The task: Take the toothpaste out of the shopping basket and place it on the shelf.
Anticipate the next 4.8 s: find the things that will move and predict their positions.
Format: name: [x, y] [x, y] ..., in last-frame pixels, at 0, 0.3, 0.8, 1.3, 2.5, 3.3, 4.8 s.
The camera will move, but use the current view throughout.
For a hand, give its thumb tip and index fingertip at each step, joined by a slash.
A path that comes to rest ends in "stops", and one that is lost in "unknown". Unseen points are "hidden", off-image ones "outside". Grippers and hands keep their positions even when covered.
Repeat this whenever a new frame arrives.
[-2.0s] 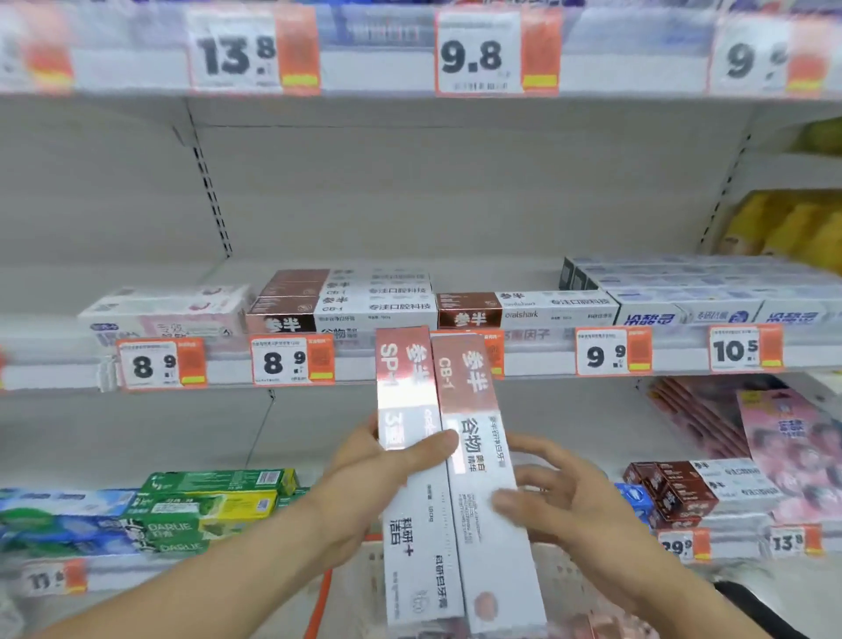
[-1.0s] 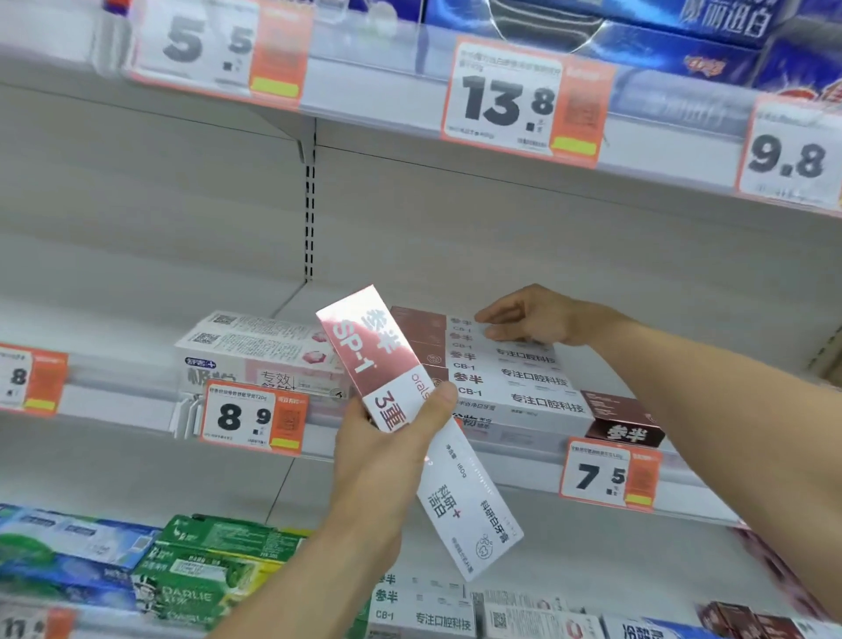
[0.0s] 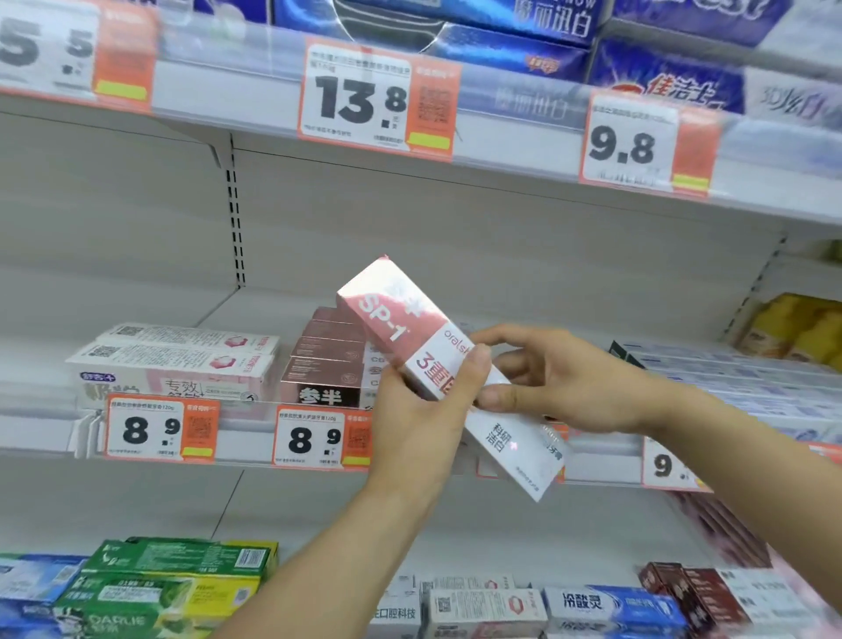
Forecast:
red and white SP-1 toothpaste box: [449, 375] [548, 303] [568, 351] [570, 349] [565, 367] [555, 361] [555, 361]
left hand: [489, 352]/[461, 354] [518, 393]/[464, 327] [490, 419]/[473, 379] [486, 424]/[470, 382] [473, 418]/[462, 386] [535, 467]/[532, 448] outside
right hand: [480, 399]/[458, 350] [576, 336]/[567, 275] [604, 372]/[581, 330] [607, 366]/[578, 326] [596, 383]/[565, 361] [600, 491]/[593, 483] outside

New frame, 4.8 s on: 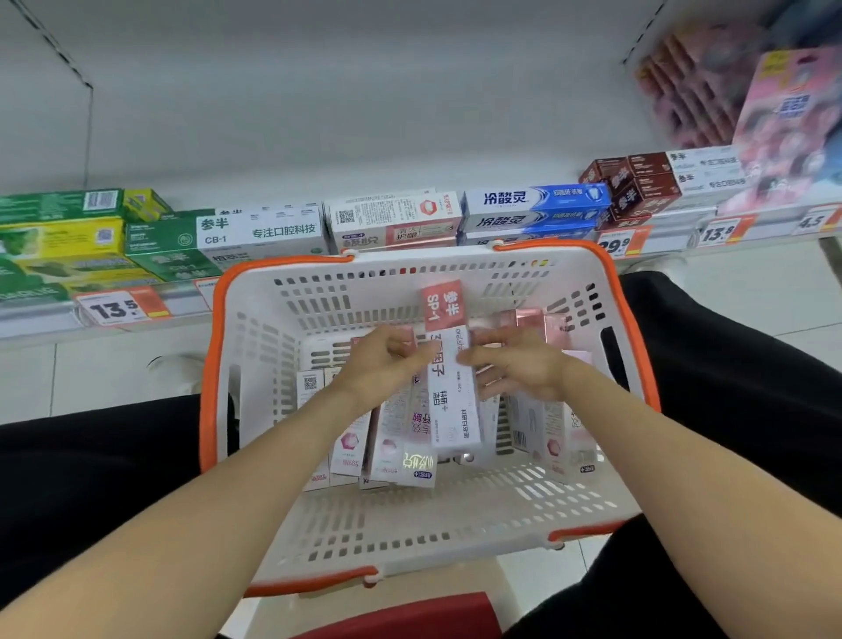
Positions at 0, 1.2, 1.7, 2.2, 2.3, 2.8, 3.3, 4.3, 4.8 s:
red and white SP-1 toothpaste box: [450, 369] [411, 390] [446, 333] [353, 240] [288, 206] hidden outside hidden outside
red and white CB-1 toothpaste box: hidden [470, 387] [520, 329] [482, 248] [461, 213] hidden hidden outside outside
left hand: [437, 345]/[428, 341] [426, 378]/[421, 380] [491, 342]/[485, 303] [443, 225]/[458, 174] [407, 166]/[434, 98] unknown
right hand: [455, 361]/[454, 352] [462, 397]/[476, 392] [489, 367]/[488, 319] [535, 287]/[518, 214] [492, 248]/[466, 147] unknown

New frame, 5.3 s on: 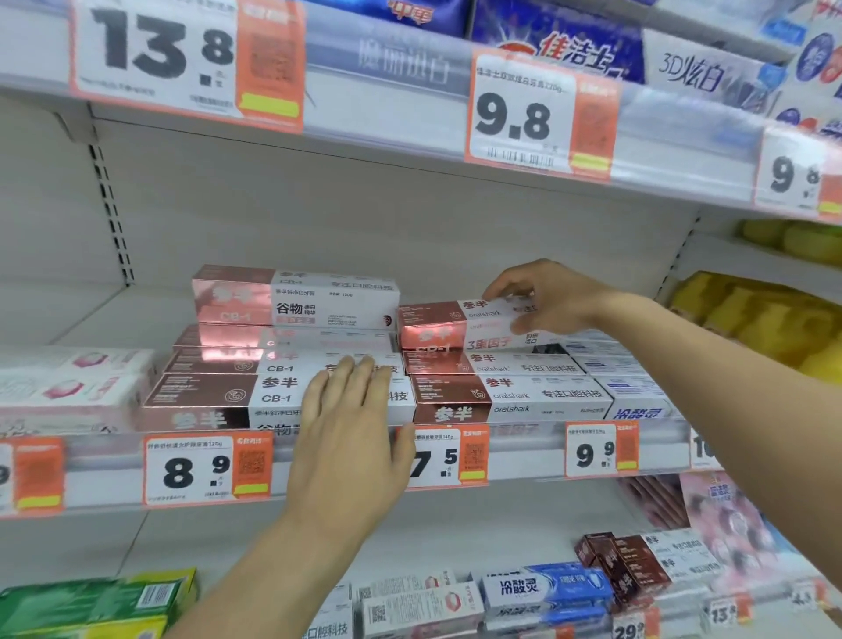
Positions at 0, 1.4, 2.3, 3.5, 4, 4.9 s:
left hand: [406, 423]/[382, 381] [488, 638]/[471, 606] outside outside outside outside
right hand: [513, 331]/[485, 301] outside outside outside outside outside

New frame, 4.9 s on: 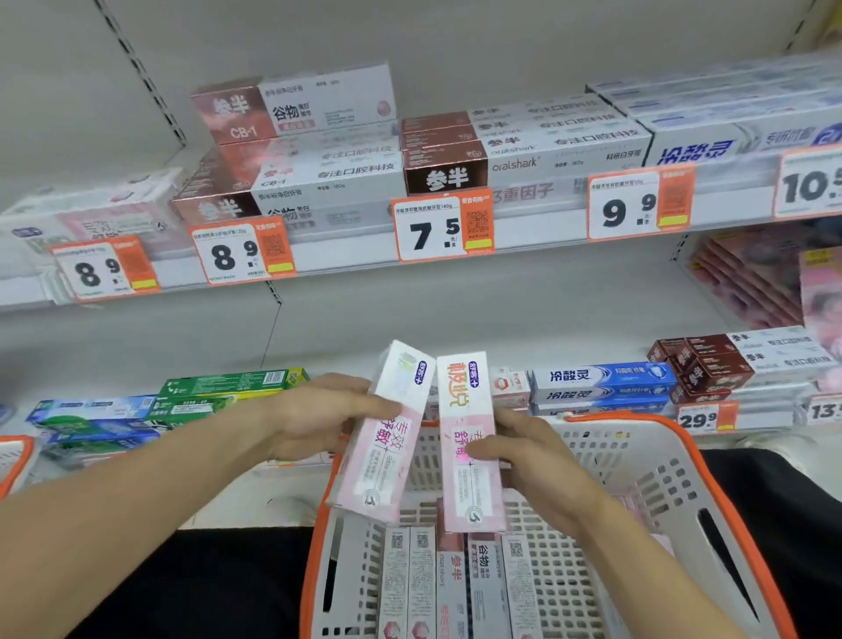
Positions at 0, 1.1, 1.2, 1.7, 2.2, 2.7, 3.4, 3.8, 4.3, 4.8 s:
pink and white toothpaste box: [470, 441] [17, 75] [51, 109] [101, 168] [107, 167] stops
pink and white toothpaste box: [385, 431] [48, 243] [28, 246] [0, 241] outside [115, 142] [121, 149] stops
left hand: [398, 414]/[404, 411] [45, 222]/[32, 232] [13, 225]/[13, 241] outside outside [57, 177]/[27, 181] [83, 181]/[60, 163] [83, 178]/[80, 162] [214, 144]/[197, 130] [198, 111]/[192, 122]
right hand: [472, 452]/[457, 420] [30, 80]/outside [61, 113]/[23, 63] [96, 168]/[97, 161] outside [121, 145]/[101, 119] [128, 176]/[123, 161] [190, 76]/[179, 56] [286, 108]/[247, 64] [266, 49]/outside

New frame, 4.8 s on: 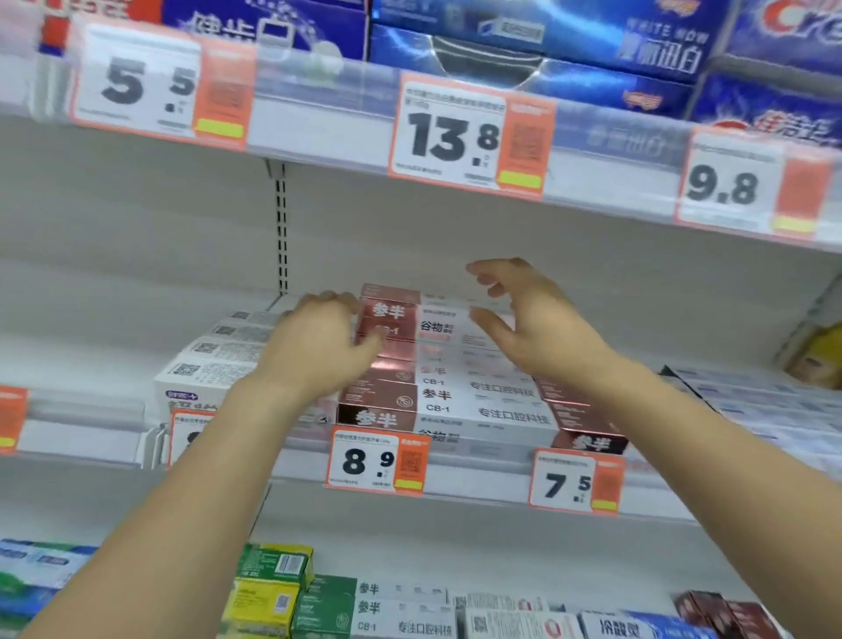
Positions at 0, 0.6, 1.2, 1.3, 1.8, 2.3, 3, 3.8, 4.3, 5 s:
pink and white toothpaste box: hidden outside outside outside outside outside outside [507, 538] [449, 517] [423, 464]
red and white CB-1 toothpaste box: hidden outside outside outside outside outside outside [490, 324] [443, 326] [444, 329]
left hand: [383, 326]/[359, 322] outside outside outside outside outside outside/[601, 589] [525, 478]/[499, 466] [473, 453]/[456, 444] [413, 421]/[412, 404]
right hand: [473, 309]/[466, 266] outside outside outside outside outside outside/[630, 633] [523, 335]/[503, 299] [473, 342]/[452, 305] [450, 373]/[443, 355]

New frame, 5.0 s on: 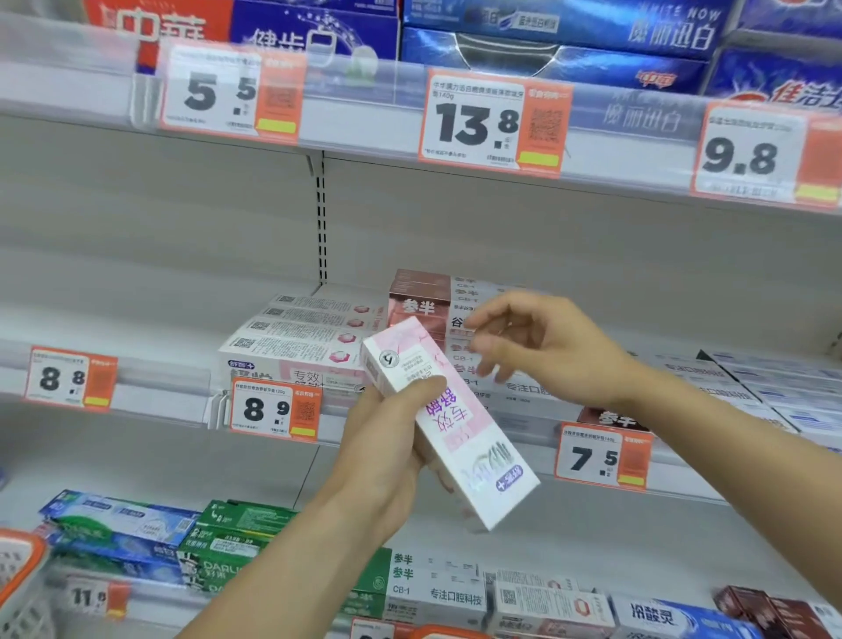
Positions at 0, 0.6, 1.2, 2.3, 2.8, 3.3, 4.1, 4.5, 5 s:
pink and white toothpaste box: [450, 422] [416, 371] [422, 356] [315, 265] [324, 316] [316, 313] stops
left hand: [442, 386]/[441, 373] [387, 340]/[381, 341] [356, 342]/[365, 334] [325, 380]/[308, 344] [302, 375]/[259, 334] [342, 386]/[341, 382] outside outside outside
right hand: [475, 343]/[468, 328] [441, 446]/[445, 379] [468, 425]/[464, 344] [314, 274]/[326, 250] [318, 322]/[325, 295] [342, 304]/[344, 267] outside outside outside

